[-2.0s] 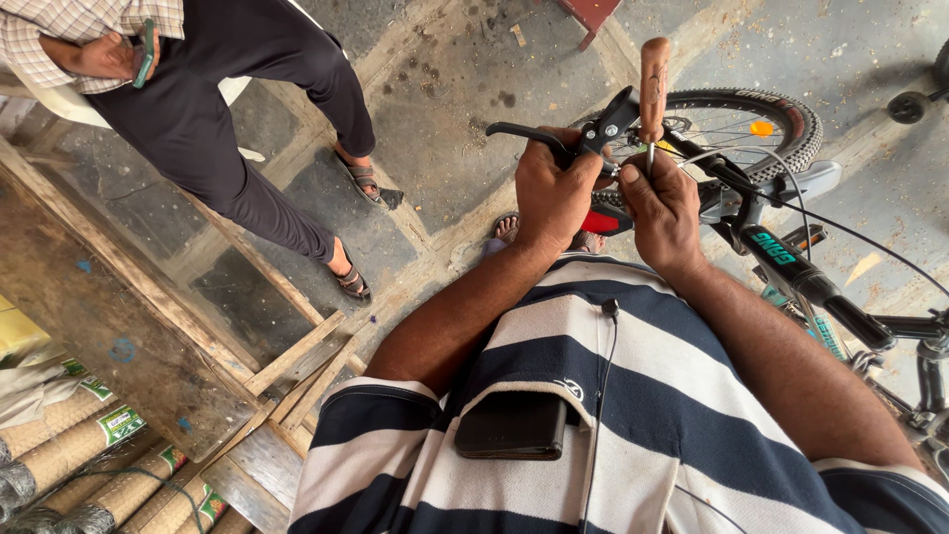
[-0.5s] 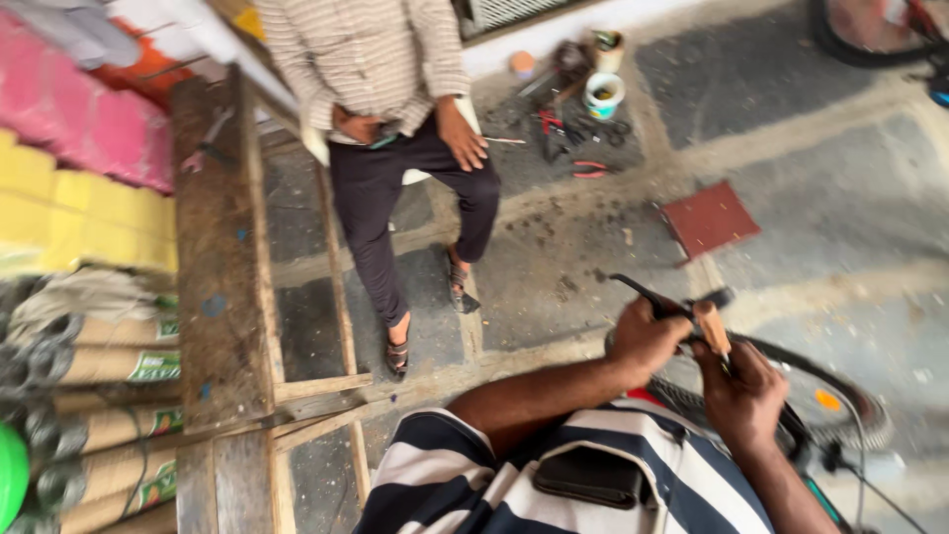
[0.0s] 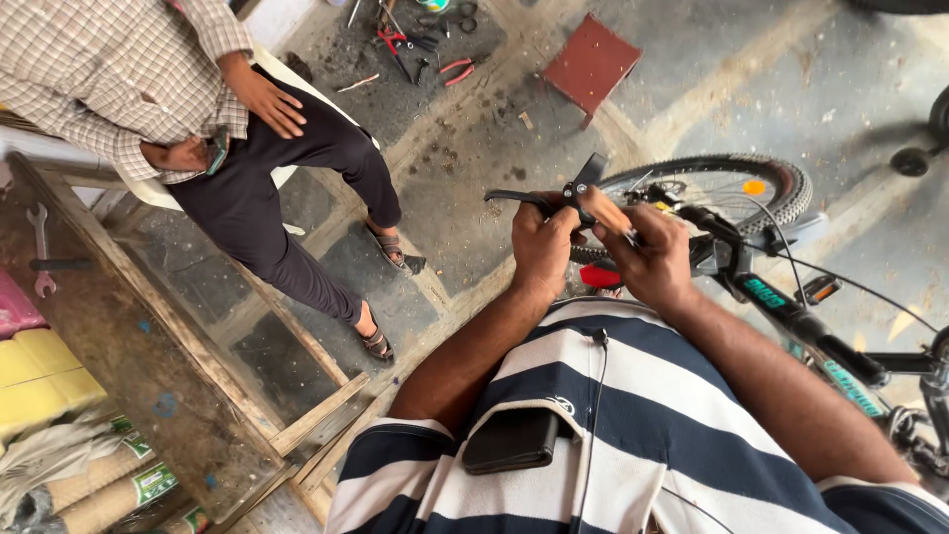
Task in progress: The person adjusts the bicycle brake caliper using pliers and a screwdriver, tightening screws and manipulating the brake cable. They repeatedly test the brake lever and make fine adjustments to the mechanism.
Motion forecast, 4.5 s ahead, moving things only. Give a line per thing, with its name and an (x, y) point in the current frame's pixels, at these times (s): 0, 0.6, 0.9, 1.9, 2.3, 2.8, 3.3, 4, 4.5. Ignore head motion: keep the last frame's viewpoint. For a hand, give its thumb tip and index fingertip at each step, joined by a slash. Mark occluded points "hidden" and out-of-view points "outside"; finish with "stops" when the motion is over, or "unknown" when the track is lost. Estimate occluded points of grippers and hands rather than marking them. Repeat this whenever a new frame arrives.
wooden-handled screwdriver: (609, 215) (628, 173) (606, 210) (647, 215) (614, 224) (688, 195) (643, 258) (594, 272) (646, 297)
left hand: (572, 211)/(569, 200) (578, 206)/(575, 198) (580, 202)/(576, 197) (572, 208)/(573, 195) (589, 213)/(595, 211) (574, 207)/(576, 197) (577, 222)/(580, 221) (580, 228)/(589, 217) (586, 216)/(592, 208)
right hand: (597, 232)/(607, 221) (613, 210)/(619, 224) (608, 212)/(617, 219) (634, 219)/(630, 211) (623, 221)/(628, 218) (659, 217)/(652, 196) (657, 298)/(654, 273) (615, 307)/(618, 290) (658, 326)/(665, 309)

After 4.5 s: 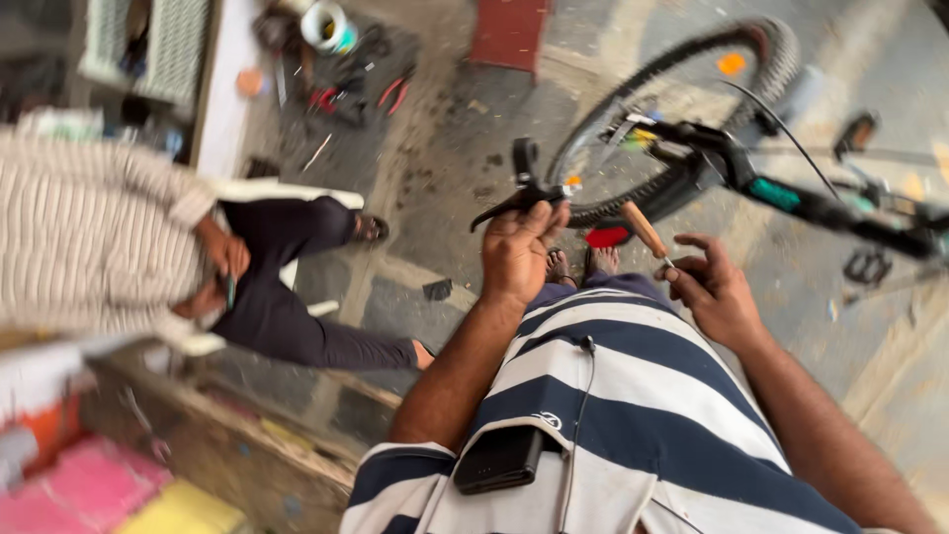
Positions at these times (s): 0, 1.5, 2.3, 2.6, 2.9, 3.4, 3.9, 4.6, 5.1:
black brake lever: (528, 193) (590, 235) (577, 213) (572, 204) (567, 196) (503, 105) (535, 146) (553, 191) (513, 196)
wooden-handled screwdriver: (651, 240) (432, 150) (472, 136) stops
red-handled pliers: (396, 90) (396, 90) (403, 90) (413, 106) (430, 115) (491, 111) (551, 190) (650, 291) (726, 318)
left hand: (539, 207)/(542, 195) (427, 134)/(423, 143) (404, 102)/(394, 91) (419, 104)/(413, 109) (425, 128)/(419, 117) (450, 165)/(447, 149) (438, 153)/(451, 128) (526, 169)/(553, 165) (507, 166)/(518, 156)
right hand: (670, 270)/(672, 249) (606, 223)/(603, 231) unknown

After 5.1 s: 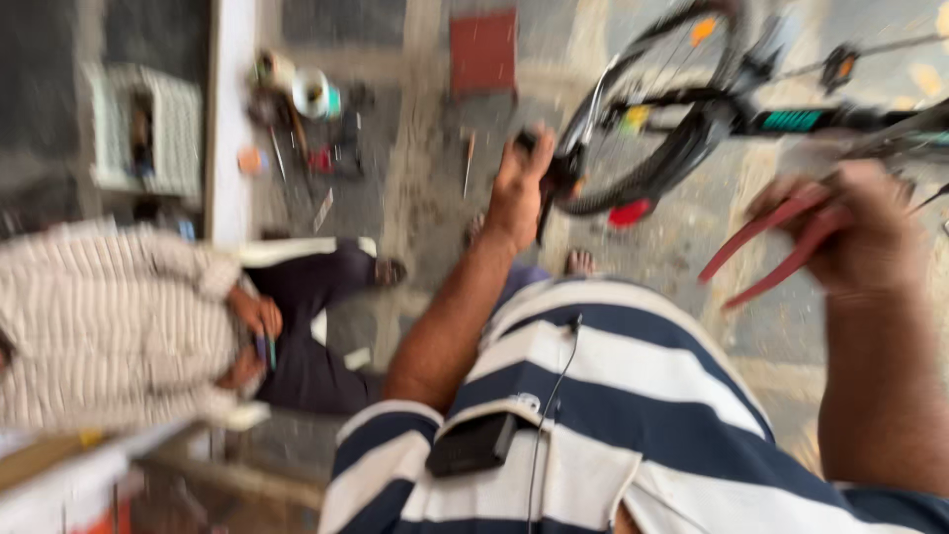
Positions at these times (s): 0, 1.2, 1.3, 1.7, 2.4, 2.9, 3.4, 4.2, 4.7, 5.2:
black brake lever: (552, 171) (560, 200) (562, 201) (562, 196) (535, 197) (531, 199) (533, 210) (532, 206) (530, 212) (538, 212)
red-handled pliers: (801, 223) (621, 224) (622, 224) (623, 222) (614, 222) (616, 223) (617, 220) (614, 211) (609, 218) (612, 224)
left hand: (544, 140)/(547, 134) (576, 200)/(554, 148) (580, 202)/(556, 151) (582, 201)/(553, 146) (553, 208)/(525, 168) (551, 210)/(527, 172) (548, 227)/(524, 167) (545, 221)/(512, 166) (545, 234)/(521, 178) (555, 234)/(526, 175)
right hand: (831, 173)/(803, 161) (635, 261)/(645, 261) (635, 263)/(651, 266) (628, 261)/(655, 273) (630, 259)/(634, 248) (631, 263)/(644, 257) (636, 262)/(659, 249) (631, 246)/(651, 252) (631, 253)/(635, 250) (630, 263)/(646, 269)

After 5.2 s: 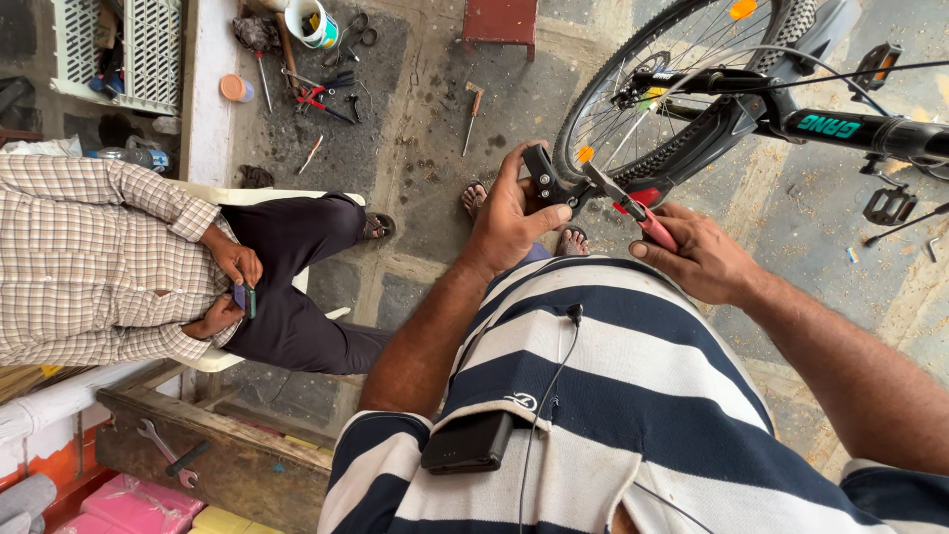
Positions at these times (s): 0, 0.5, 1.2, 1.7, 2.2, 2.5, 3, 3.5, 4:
red-handled pliers: (636, 209) (638, 204) (645, 209) (650, 213) (644, 208) (640, 216) (639, 220) (648, 217) (648, 225)
left hand: (564, 209)/(541, 143) (560, 212)/(539, 144) (562, 208)/(542, 149) (561, 213)/(540, 151) (556, 213)/(540, 162) (561, 202)/(539, 164) (550, 201)/(529, 158) (555, 207)/(549, 166) (560, 202)/(546, 157)
right hand: (634, 248)/(647, 255) (643, 243)/(645, 237) (649, 251)/(661, 246) (651, 255)/(664, 251) (644, 250)/(677, 238) (646, 261)/(668, 234) (645, 262)/(659, 246) (653, 256)/(662, 235) (650, 267)/(665, 257)

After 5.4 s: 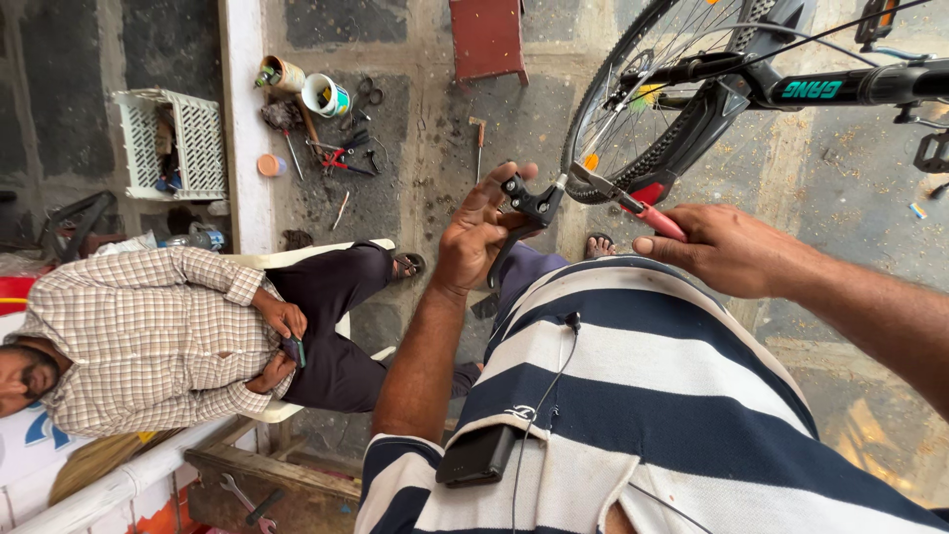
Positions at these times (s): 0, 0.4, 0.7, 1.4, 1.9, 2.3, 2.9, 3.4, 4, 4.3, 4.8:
black brake lever: (534, 205) (547, 203) (554, 157) (567, 60) outside outside outside outside outside outside outside
red-handled pliers: (635, 206) (647, 201) (660, 161) (666, 91) (702, 64) (707, 44) (685, 60) (730, 67) (948, 70) outside outside
left hand: (504, 239)/(509, 167) (543, 215)/(536, 182) (550, 166)/(546, 131) (585, 76)/(571, 45) outside outside outside outside outside outside outside
right hand: (640, 245)/(658, 242) (649, 241)/(677, 251) (660, 204)/(692, 210) (646, 126)/(676, 152) (683, 113)/(689, 123) (683, 90)/(702, 66) (665, 102)/(674, 93) (708, 108)/(705, 92) (888, 99)/(881, 85) outside outside

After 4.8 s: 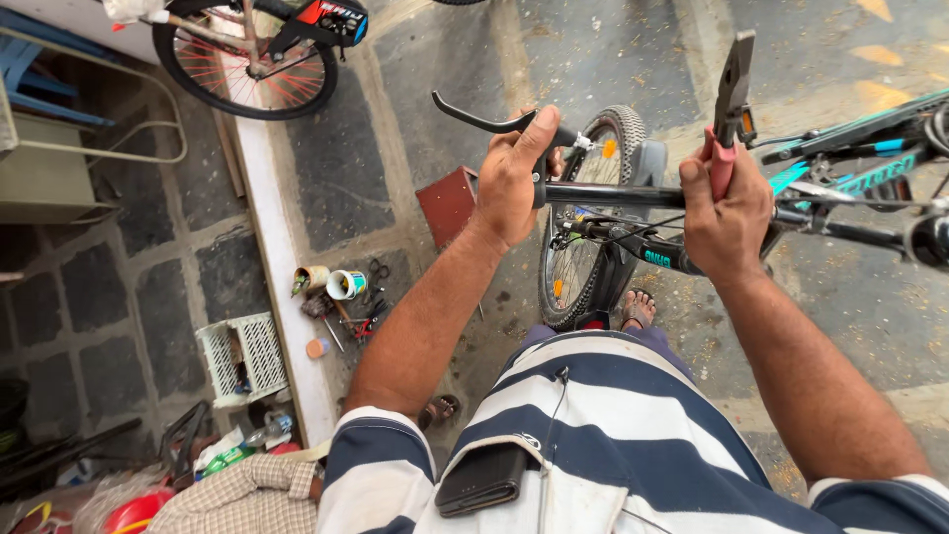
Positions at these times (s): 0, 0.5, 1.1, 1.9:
black brake lever: (531, 128) (531, 135) (564, 131) (566, 128)
red-handled pliers: (728, 122) (716, 136) (733, 125) (739, 115)
left hand: (549, 119)/(556, 134) (555, 129)/(561, 143) (569, 122)/(592, 134) (584, 156)/(593, 138)
right hand: (685, 158)/(698, 151) (680, 164)/(690, 157) (688, 159)/(698, 149) (699, 157)/(706, 130)

